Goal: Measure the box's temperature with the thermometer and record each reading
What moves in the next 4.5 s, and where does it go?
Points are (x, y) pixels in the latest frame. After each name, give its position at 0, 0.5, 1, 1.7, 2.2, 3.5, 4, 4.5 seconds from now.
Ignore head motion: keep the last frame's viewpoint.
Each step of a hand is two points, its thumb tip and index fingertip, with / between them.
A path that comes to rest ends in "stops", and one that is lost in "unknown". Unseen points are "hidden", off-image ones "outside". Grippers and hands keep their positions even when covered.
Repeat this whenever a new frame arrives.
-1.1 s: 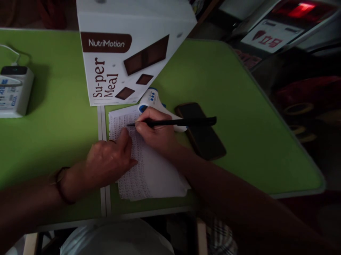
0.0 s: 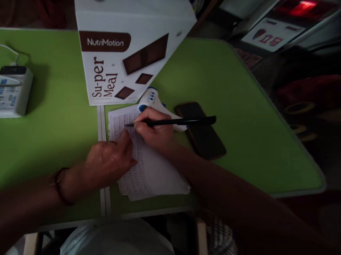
white NutriMotion Super Meal box: (128, 50) (128, 50) (128, 50) (128, 50) (128, 50) (128, 50) (120, 55) (114, 59)
white and blue infrared thermometer: (156, 104) (156, 104) (156, 104) (156, 104) (156, 104) (156, 104) (151, 104) (191, 75)
black pen: (171, 122) (171, 122) (170, 123) (172, 122) (174, 121) (138, 144) stops
left hand: (131, 158)/(126, 142) (131, 158)/(126, 142) (130, 157)/(126, 142) (130, 158)/(126, 143) (130, 158)/(126, 143) (106, 99)/(74, 77) unknown
right hand: (137, 124)/(139, 127) (136, 123)/(139, 127) (135, 124)/(137, 127) (137, 124)/(139, 127) (139, 123)/(140, 126) (148, 121)/(134, 116) (157, 119)/(158, 109) (167, 103)/(181, 81)

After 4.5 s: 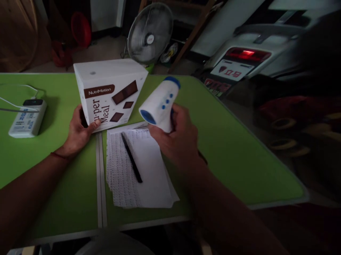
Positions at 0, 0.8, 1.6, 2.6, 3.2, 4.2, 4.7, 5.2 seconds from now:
white NutriMotion Super Meal box: (110, 95) (125, 109) (125, 109) (126, 108) (126, 108) (113, 98) (107, 95) (112, 92)
white and blue infrared thermometer: (161, 108) (146, 128) (143, 128) (140, 129) (141, 130) (139, 133) (140, 127) (138, 127)
left hand: (103, 122)/(91, 108) (110, 129)/(106, 120) (111, 131)/(108, 123) (112, 131)/(107, 120) (111, 131)/(108, 118) (102, 123)/(93, 109) (95, 120)/(84, 105) (127, 170)/(117, 157)
right hand: (150, 125)/(158, 110) (134, 142)/(131, 140) (130, 139)/(128, 149) (124, 144)/(124, 138) (124, 144)/(125, 139) (133, 146)/(133, 134) (137, 134)/(143, 129) (129, 144)/(121, 138)

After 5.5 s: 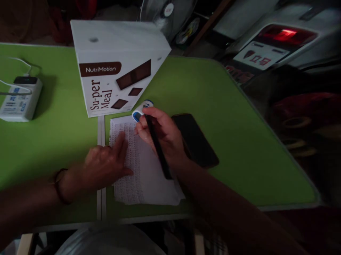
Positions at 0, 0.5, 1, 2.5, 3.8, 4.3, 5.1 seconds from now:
black pen: (158, 146) (166, 137) (161, 133) stops
right hand: (140, 129)/(142, 114) (133, 133)/(135, 130) (132, 130)/(134, 132) (132, 132)/(133, 134) (133, 131)/(135, 133) (131, 132)/(133, 134) (132, 133)/(133, 135)

